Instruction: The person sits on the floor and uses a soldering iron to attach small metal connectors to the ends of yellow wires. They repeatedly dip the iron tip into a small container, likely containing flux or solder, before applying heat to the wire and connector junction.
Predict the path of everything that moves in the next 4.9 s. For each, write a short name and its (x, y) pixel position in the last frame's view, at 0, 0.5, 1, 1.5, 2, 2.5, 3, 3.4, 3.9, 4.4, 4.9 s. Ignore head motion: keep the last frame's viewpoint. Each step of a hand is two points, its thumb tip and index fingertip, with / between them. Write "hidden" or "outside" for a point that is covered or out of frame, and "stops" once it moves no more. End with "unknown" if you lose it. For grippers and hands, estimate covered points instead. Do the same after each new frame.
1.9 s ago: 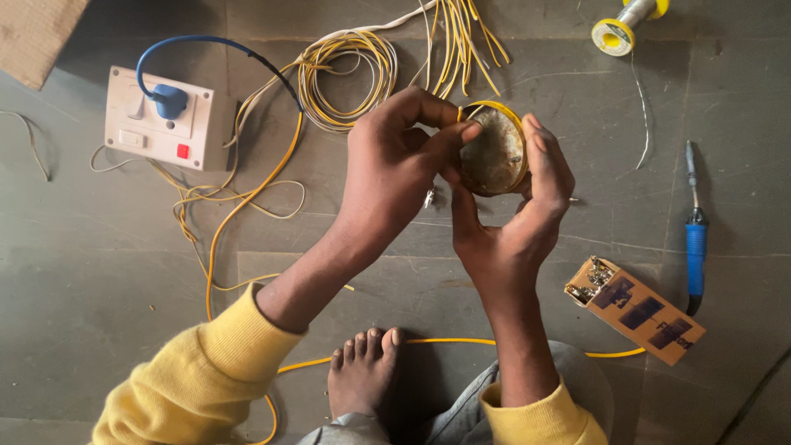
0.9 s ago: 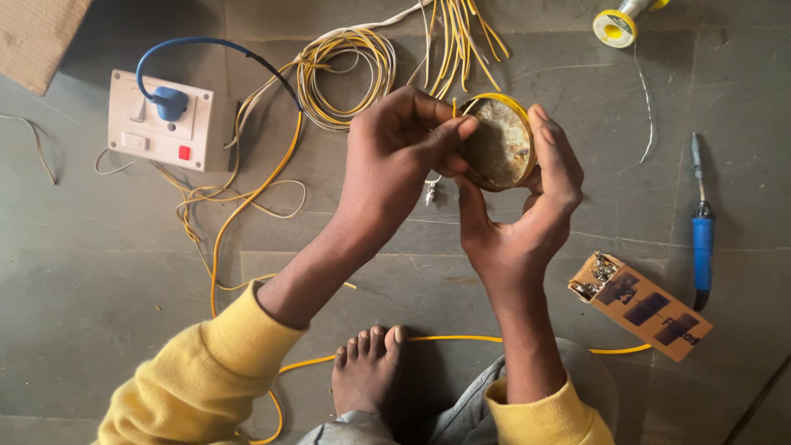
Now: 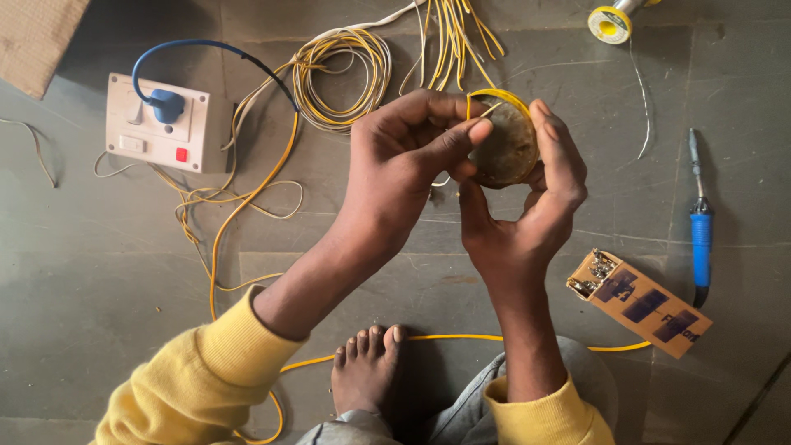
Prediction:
round yellow flux tin: (503, 138) (522, 136) (519, 136) (510, 141) (510, 142) (512, 140) (511, 143) (510, 142) (515, 138) (512, 137) (507, 138)
short yellow wire: (470, 108) (470, 111) (481, 125) (463, 113) (453, 101) (466, 115) (465, 115) (461, 112) (463, 114) (460, 119) (454, 110)
left hand: (479, 128)/(481, 120) (475, 134)/(471, 123) (469, 142)/(471, 142) (452, 126)/(434, 134) (439, 120)/(426, 124) (459, 128)/(444, 136) (451, 119)/(450, 144) (448, 119)/(438, 131) (454, 126)/(442, 129) (450, 130)/(441, 123) (438, 132)/(430, 131)
right hand: (463, 168)/(548, 134) (474, 165)/(581, 131) (467, 176)/(590, 139) (464, 178)/(580, 140) (467, 178)/(580, 136) (470, 177)/(580, 130) (471, 177)/(580, 131) (469, 176)/(583, 133) (470, 177)/(582, 128) (466, 177)/(583, 136) (464, 176)/(577, 134)

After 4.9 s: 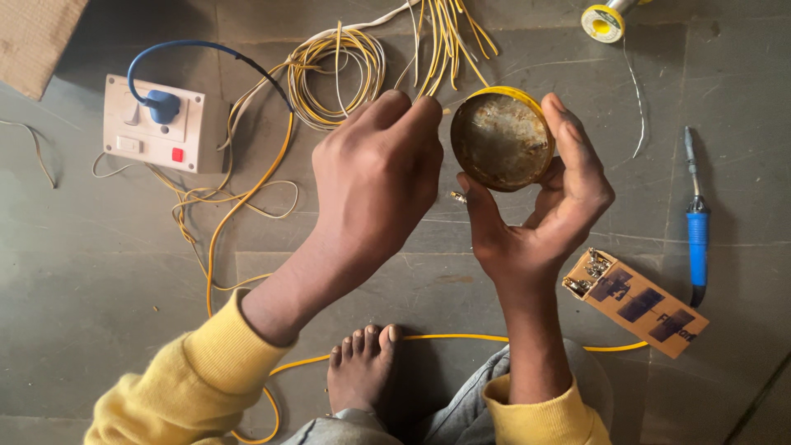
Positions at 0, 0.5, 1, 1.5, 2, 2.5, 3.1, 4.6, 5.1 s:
round yellow flux tin: (502, 138) (502, 138) (495, 145) (503, 136) (498, 197) (396, 250) stops
short yellow wire: (445, 111) (461, 117) (463, 110) (463, 113) (335, 119) (337, 162) (457, 185) (461, 182) (460, 178)
small metal connector: (459, 197) (459, 197) (459, 197) (459, 197) (459, 197) (459, 197) (472, 195) (474, 189) (473, 186)
left hand: (429, 133)/(421, 133) (455, 137)/(435, 140) (464, 126)/(442, 133) (462, 126)/(440, 134) (353, 136)/(341, 119) (336, 188)/(327, 175) (448, 187)/(450, 181) (452, 185)/(456, 177) (453, 183)/(454, 177)
right hand: (457, 177)/(569, 135) (459, 177)/(564, 135) (457, 175)/(541, 133) (456, 172)/(563, 127) (483, 231)/(517, 156) (458, 209)/(474, 189) (476, 203)/(485, 193) (474, 193)/(483, 185) (482, 194)/(484, 182)

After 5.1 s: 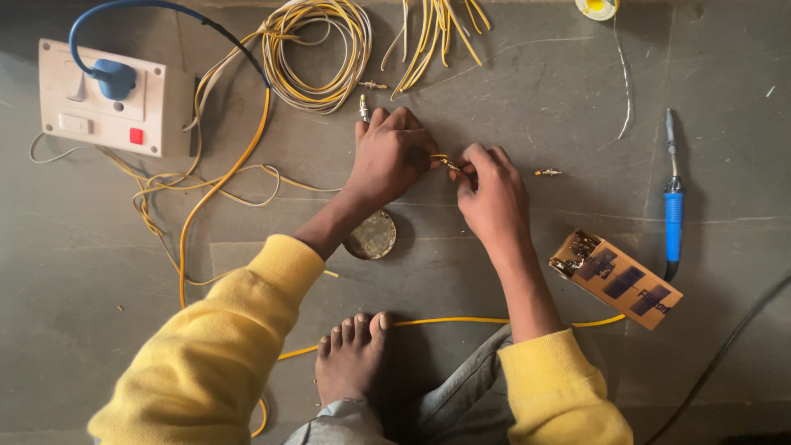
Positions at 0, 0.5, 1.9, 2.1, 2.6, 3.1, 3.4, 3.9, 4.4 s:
blue soldering iron: (674, 204) (674, 204) (697, 198) (764, 213) outside outside outside (753, 188) (734, 174)
right hand: (463, 174)/(466, 162) (458, 172)/(464, 164) (718, 215)/(697, 209) (787, 248)/(760, 232) outside outside outside outside outside/(770, 182)

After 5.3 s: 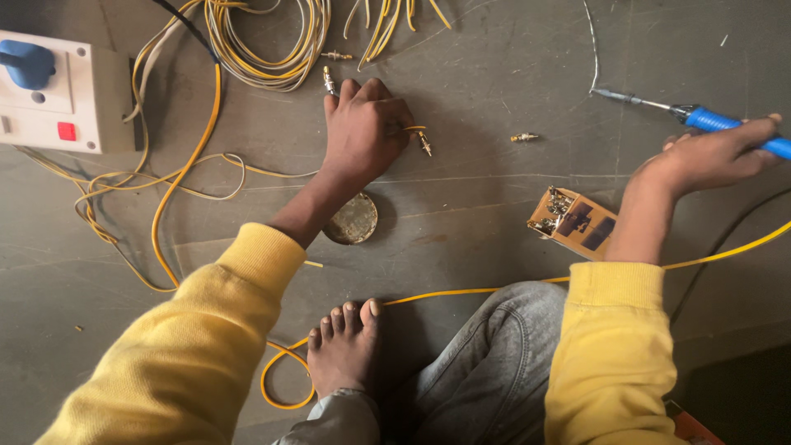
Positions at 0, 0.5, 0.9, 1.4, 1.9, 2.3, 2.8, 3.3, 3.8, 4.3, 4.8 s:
short yellow wire: (414, 127) (416, 129) (416, 131) (418, 140) (414, 144) (415, 141) (413, 140) (413, 142) (412, 147) stops
blue soldering iron: (707, 120) (705, 127) (714, 125) (563, 167) (563, 166) (533, 159) (511, 152) (502, 150) (482, 166) stops
left hand: (405, 136)/(407, 128) (409, 135)/(408, 130) (409, 136)/(410, 131) (405, 140)/(409, 139) (409, 143)/(407, 141) (410, 142)/(409, 138) (406, 143)/(407, 140) (409, 145)/(410, 139) (402, 141)/(405, 141) stops
right hand: (765, 130)/(775, 112) (762, 133)/(764, 122) (767, 136)/(732, 142) (630, 155)/(617, 157) (624, 152)/(606, 157) (586, 138)/(578, 145) (552, 129)/(548, 133) (541, 126)/(542, 132) (512, 149)/(513, 152) stops

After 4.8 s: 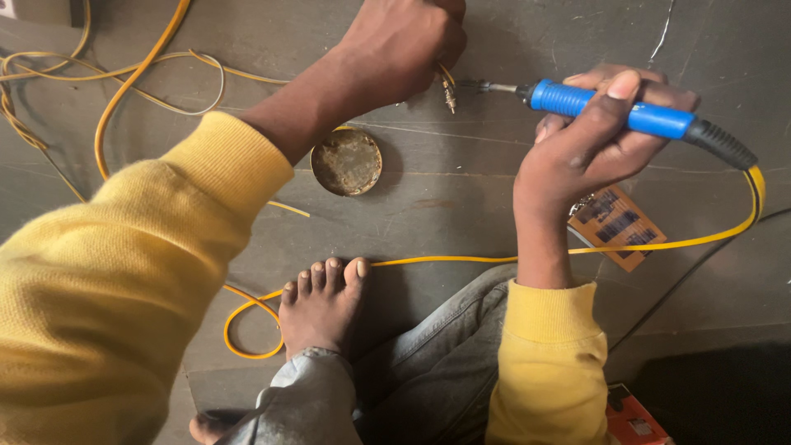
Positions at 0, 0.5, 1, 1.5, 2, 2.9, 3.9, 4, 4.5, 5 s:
blue soldering iron: (567, 99) (567, 97) (568, 97) (566, 97) (630, 96) (756, 113) (757, 111) (762, 111) (780, 107) (593, 81)
right hand: (627, 78)/(616, 86) (627, 77)/(618, 82) (624, 74)/(616, 80) (627, 74)/(618, 78) (708, 86)/(695, 78) outside/(767, 130) outside/(775, 127) outside/(781, 127) (782, 121)/(788, 95) (492, 103)/(519, 79)

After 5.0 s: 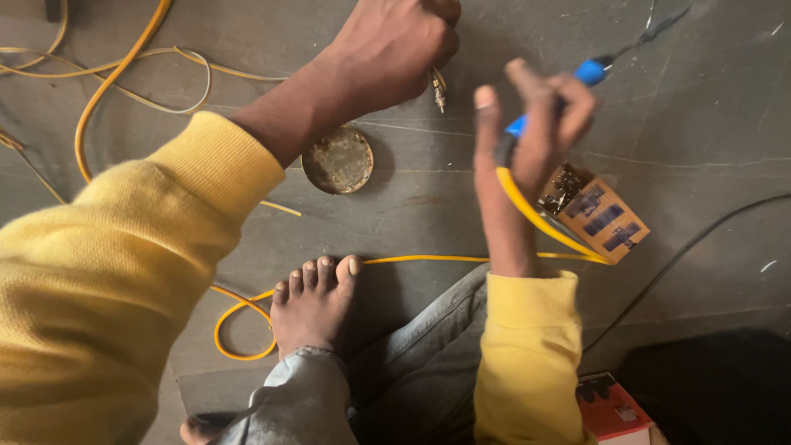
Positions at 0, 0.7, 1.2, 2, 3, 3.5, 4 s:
short yellow wire: (439, 77) (434, 99) (422, 80) (423, 84) hidden hidden hidden
blue soldering iron: (588, 74) (546, 60) (546, 57) (544, 53) (541, 127) (528, 122) (539, 121)
left hand: (426, 59)/(432, 59) (426, 95)/(434, 94) (424, 81)/(423, 82) (417, 90)/(420, 83) (412, 86)/(416, 79) stops
right hand: (488, 97)/(515, 72) (450, 105)/(465, 94) (453, 101)/(472, 92) (453, 102)/(466, 87) (594, 128)/(584, 128) (570, 117)/(564, 120) (590, 120)/(586, 123)

